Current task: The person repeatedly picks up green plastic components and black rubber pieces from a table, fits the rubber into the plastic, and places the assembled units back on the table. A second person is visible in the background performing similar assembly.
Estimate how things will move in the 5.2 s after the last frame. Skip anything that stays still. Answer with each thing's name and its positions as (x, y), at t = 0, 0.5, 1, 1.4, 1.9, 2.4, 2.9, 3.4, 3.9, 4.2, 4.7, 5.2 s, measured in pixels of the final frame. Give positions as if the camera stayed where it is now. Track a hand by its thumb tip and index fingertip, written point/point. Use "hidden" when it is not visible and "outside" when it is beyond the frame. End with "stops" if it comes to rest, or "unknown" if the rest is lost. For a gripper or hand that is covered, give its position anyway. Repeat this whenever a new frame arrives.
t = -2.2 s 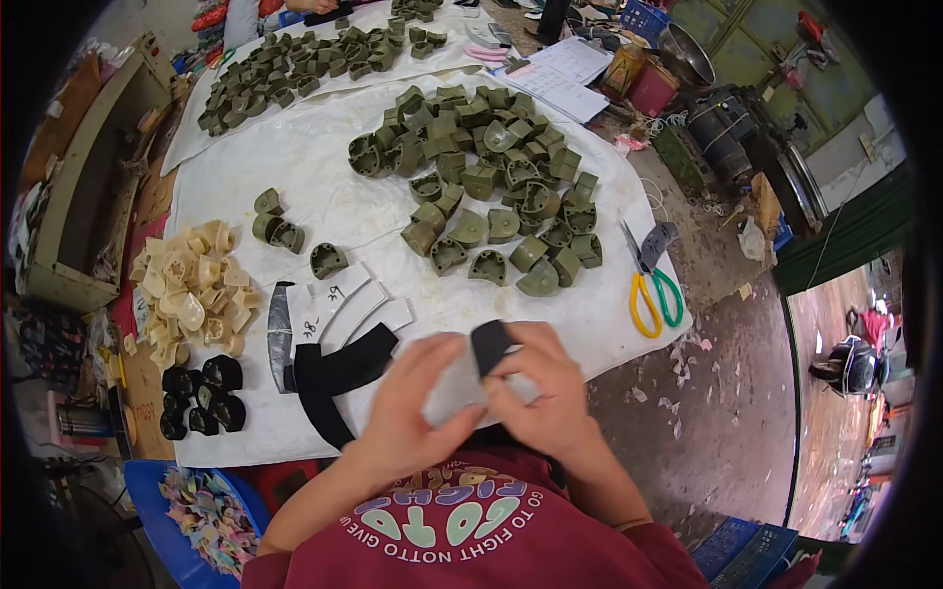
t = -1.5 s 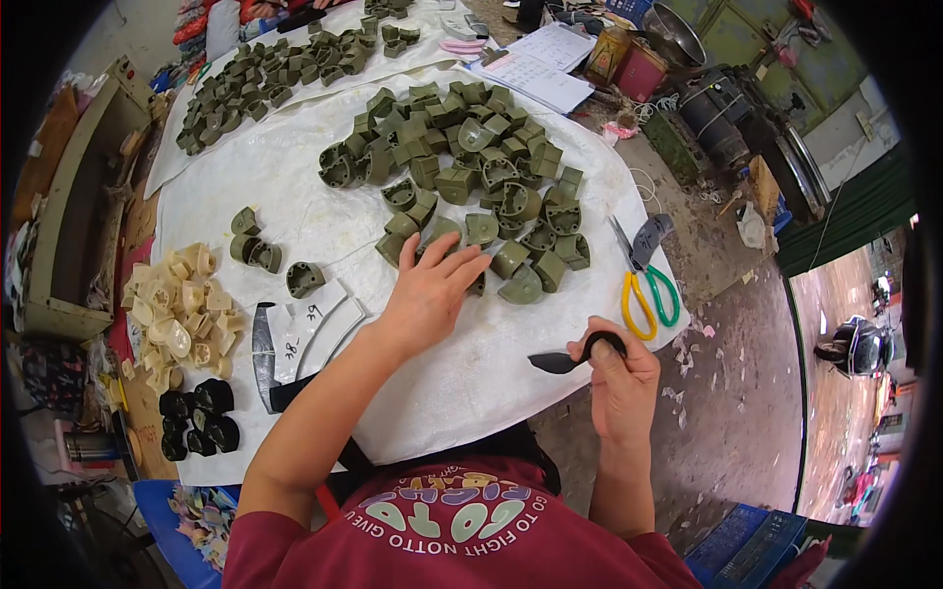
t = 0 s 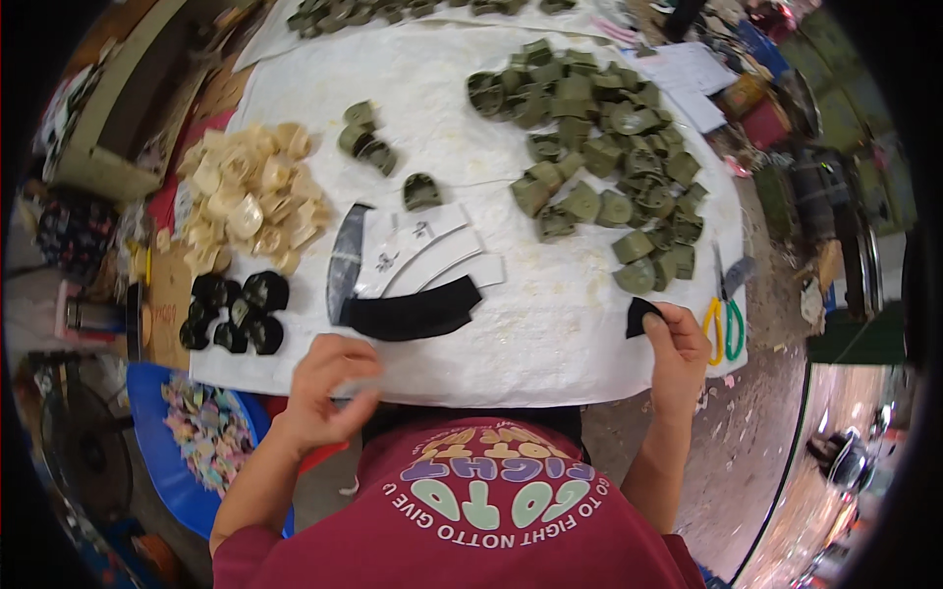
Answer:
curved black strip: (641, 317) (623, 309) (615, 318) (624, 338) (633, 346) (600, 357) (627, 357) (596, 371) (590, 370) stops
green plastic heel block: (529, 194) (529, 194) (529, 194) (529, 194) (521, 191) (505, 260) (519, 320) (490, 270) (471, 263) (465, 262) (464, 261) (472, 243)
left hand: (369, 392)/(375, 374) (359, 404)/(362, 396) (268, 399)/(276, 404) (460, 238)/(463, 221) (539, 199)/(520, 164) (473, 249)/(513, 202) (516, 349)/(538, 283) (457, 257)/(495, 250) (442, 262)/(488, 259) (436, 262)/(484, 260) (430, 260)/(481, 258) (437, 240)/(453, 227)
right hand: (647, 319)/(648, 307) (634, 311)/(631, 301) (625, 310)/(623, 299) (633, 329)/(633, 319) (641, 337)/(642, 328) (612, 350)/(608, 334) (640, 351)/(640, 340) (608, 364)/(605, 351) (602, 362)/(599, 350) stops

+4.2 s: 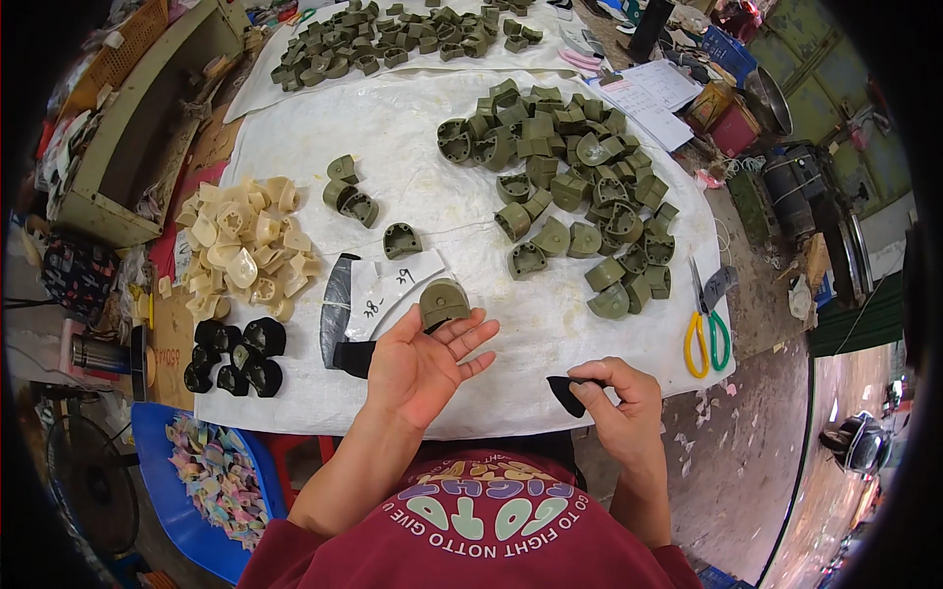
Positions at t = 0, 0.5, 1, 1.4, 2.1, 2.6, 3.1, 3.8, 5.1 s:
curved black strip: (567, 395) (566, 392) (568, 391) (572, 388) (573, 385) (590, 389) (600, 395) (595, 392) (583, 380)
green plastic heel block: (443, 303) (442, 303) (447, 286) (333, 160) (345, 180) (357, 197) stops
green plastic heel block: (513, 221) (513, 221) (513, 221) (513, 221) (513, 221) (492, 192) (509, 263) (380, 138) (393, 169)
green plastic heel block: (402, 240) (402, 240) (402, 240) (402, 240) (402, 240) (402, 240) (402, 240) (402, 240) (404, 260)
left hand: (417, 305)/(461, 300) (412, 304)/(459, 299) (415, 285)/(431, 271) (339, 165)/(288, 135) (414, 199)/(404, 155) (479, 173)/(478, 169) (505, 281)/(504, 222) (385, 156)/(393, 105) (379, 280)/(409, 227)
right hand: (580, 385)/(575, 375) (578, 384)/(573, 373) (579, 382)/(574, 372) (582, 379)/(580, 369) (581, 380)/(579, 367) (601, 383)/(598, 373) (612, 389)/(610, 379) (606, 385)/(603, 376) (597, 376)/(593, 362)

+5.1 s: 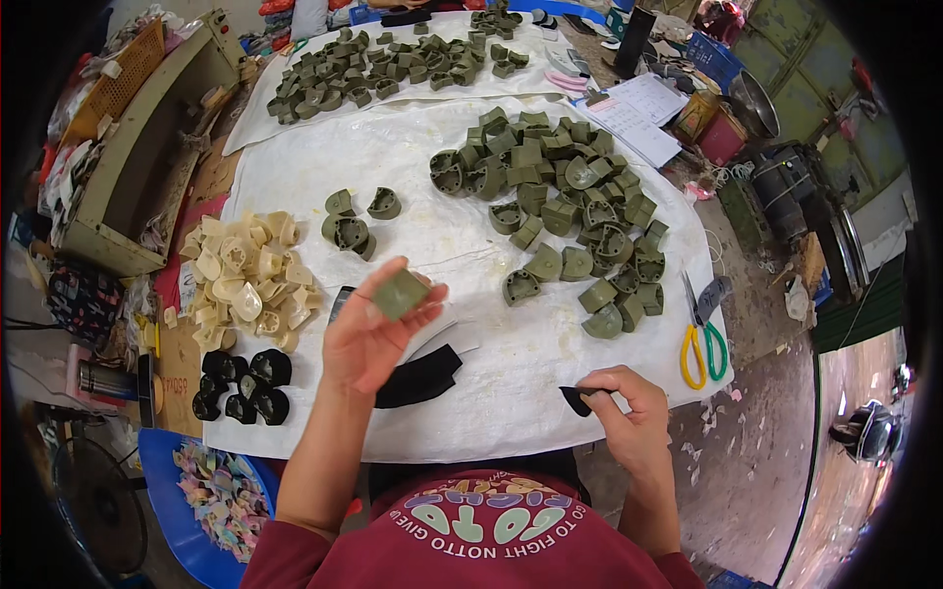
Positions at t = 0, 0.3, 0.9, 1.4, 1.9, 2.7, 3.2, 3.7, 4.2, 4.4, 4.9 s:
curved black strip: (578, 399) (573, 393) (522, 375) (519, 381) (523, 381) (530, 385) (557, 353) (564, 334) (565, 339) (567, 343) (550, 385)
green plastic heel block: (399, 294) (464, 332) (494, 352) (496, 353) (499, 355) (499, 357) (516, 364) (533, 385) (526, 379) (530, 364) (518, 387)
left hand: (377, 313)/(403, 261) (440, 343)/(469, 297) (465, 340)/(492, 316) (467, 349)/(489, 319) (467, 350)/(493, 315) (507, 377)/(500, 318) (523, 390)/(505, 321) (532, 421)/(513, 326) (528, 411)/(521, 348) (526, 400)/(514, 339) (528, 421)/(523, 374)
right hand: (592, 395)/(587, 381) (590, 389)/(579, 370) (532, 371)/(523, 329) (529, 377)/(524, 338) (536, 374)/(529, 336) (534, 377)/(528, 341) (545, 382)/(525, 345) (561, 361)/(544, 348) (556, 360)/(547, 333) (558, 362)/(552, 341) (543, 370)/(540, 349)

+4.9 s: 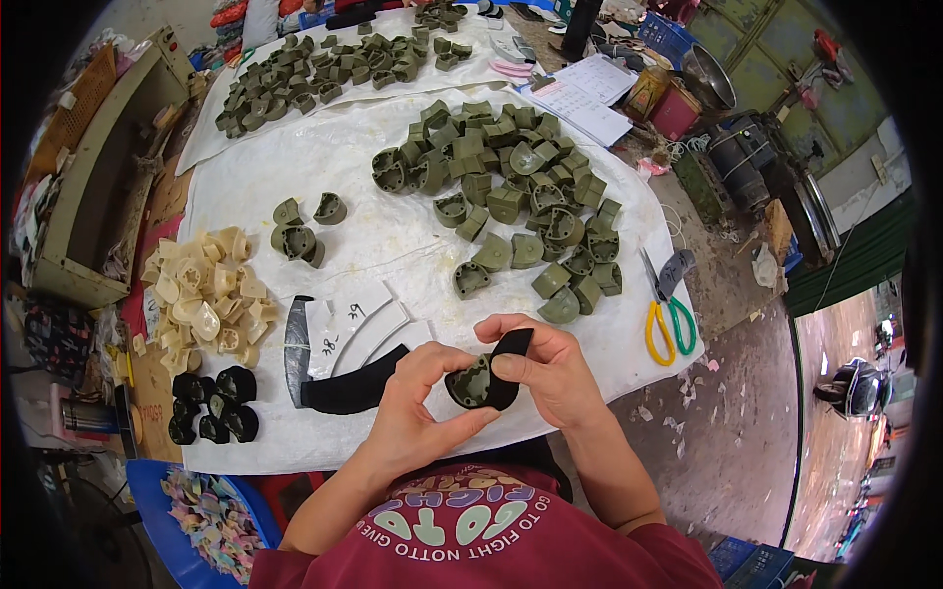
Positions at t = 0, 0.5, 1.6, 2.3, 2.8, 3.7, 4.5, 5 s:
curved black strip: (505, 377) (483, 399) (470, 361) (465, 351) (459, 354) (464, 359) (443, 359) (464, 397)
green plastic heel block: (471, 383) (473, 386) (472, 361) (479, 355) (466, 348) (466, 359) (451, 348) (468, 391)
left hand: (488, 415)/(477, 369) (482, 420)/(475, 353) (467, 394)/(465, 331) (429, 349)/(454, 314) (477, 373)/(455, 309) (477, 401)/(442, 305) (417, 375)/(429, 296) (439, 398)/(435, 301)
right hand: (497, 362)/(492, 341) (495, 388)/(500, 372) (481, 395)/(498, 370) (496, 341)/(488, 325) (488, 325)/(456, 314) (485, 326)/(453, 324) (480, 363)/(450, 308) (458, 358)/(435, 338)

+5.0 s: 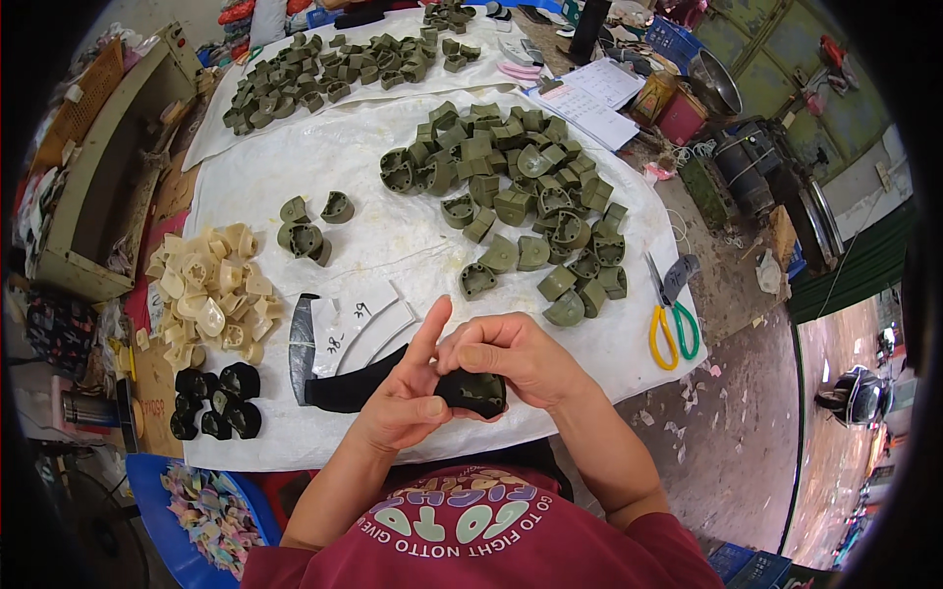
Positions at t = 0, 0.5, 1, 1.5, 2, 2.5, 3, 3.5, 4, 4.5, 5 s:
curved black strip: (469, 398) (459, 350) (459, 375) (454, 360) (448, 365) (434, 343) (438, 357) (405, 386) (274, 406) stops
curved black strip bundle: (349, 389) (349, 389) (349, 389) (349, 389) (349, 389) (349, 389) (349, 389) (349, 389) (351, 391) (378, 369) (415, 360)
green plastic heel block: (473, 392) (470, 344) (450, 352) (451, 351) (449, 357) (442, 329) (440, 357) (406, 385) (271, 405) stops
left hand: (444, 398)/(442, 301) (486, 383)/(453, 305) (438, 377)/(440, 287) (410, 342)/(425, 290) (433, 318)/(429, 277) (397, 304)/(435, 285) (456, 371)/(439, 314) (414, 401)/(384, 356) (292, 425)/(251, 402) (369, 391)/(356, 362) (405, 377)/(407, 352)
right hand: (464, 359)/(441, 339) (491, 315)/(471, 303) (441, 395)/(437, 316) (435, 384)/(424, 333) (456, 333)/(432, 321) (448, 339)/(443, 297) (448, 342)/(440, 349) (426, 368)/(422, 360) (378, 390)/(361, 365) (395, 369)/(396, 357) (428, 359)/(426, 364)

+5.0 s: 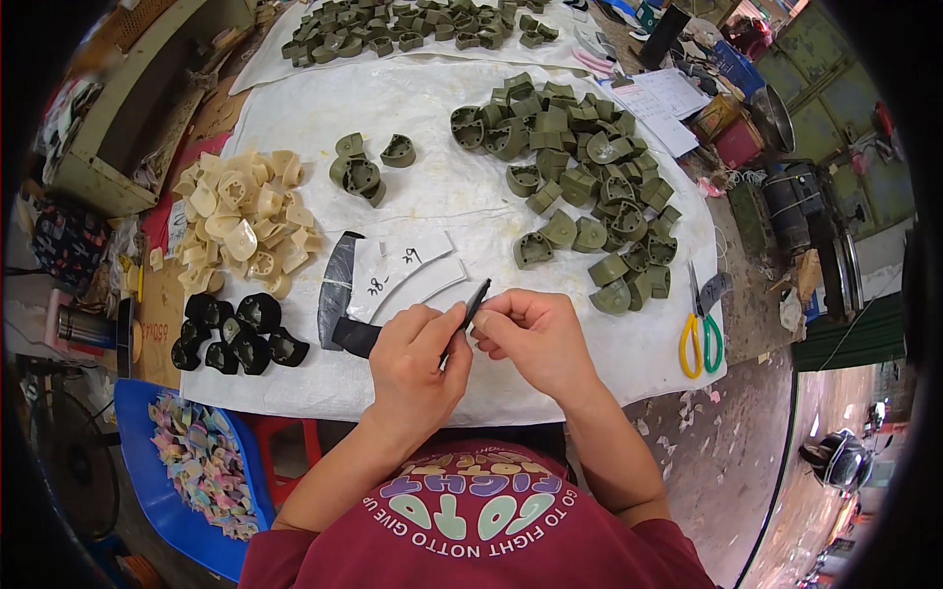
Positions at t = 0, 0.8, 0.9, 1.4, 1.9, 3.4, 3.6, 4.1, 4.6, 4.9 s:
curved black strip bundle: (467, 317) (480, 333) (477, 340) (479, 350) (473, 359) (452, 319) stops
curved black strip: hidden hidden hidden hidden (503, 347) (660, 373) (661, 370) (664, 371) (536, 349) (551, 355)
green plastic heel block: (532, 250) (532, 250) (532, 250) (532, 250) (532, 250) (399, 151) (400, 151) (406, 149) (413, 147) (413, 147)
green plastic heel block: (469, 134) (469, 134) (469, 134) (469, 134) (469, 134) (469, 134) (469, 134) (478, 142) (518, 293) (505, 319)
left hand: (452, 333)/(462, 306) (474, 345)/(483, 322) (473, 344)/(484, 323) (472, 342)/(480, 337) (448, 324)/(453, 331) (381, 150)/(385, 114) (423, 139)/(427, 95) (476, 169)/(470, 129) (497, 298)/(510, 250) (496, 330)/(510, 280)
right hand: (480, 317)/(476, 323) (495, 327)/(491, 336) (494, 327)/(491, 338) (491, 338)/(489, 344) (521, 359)/(513, 352) (683, 364)/(684, 341) (683, 358)/(684, 336) (678, 361)/(682, 318) (556, 346)/(549, 331) (566, 351)/(558, 311)

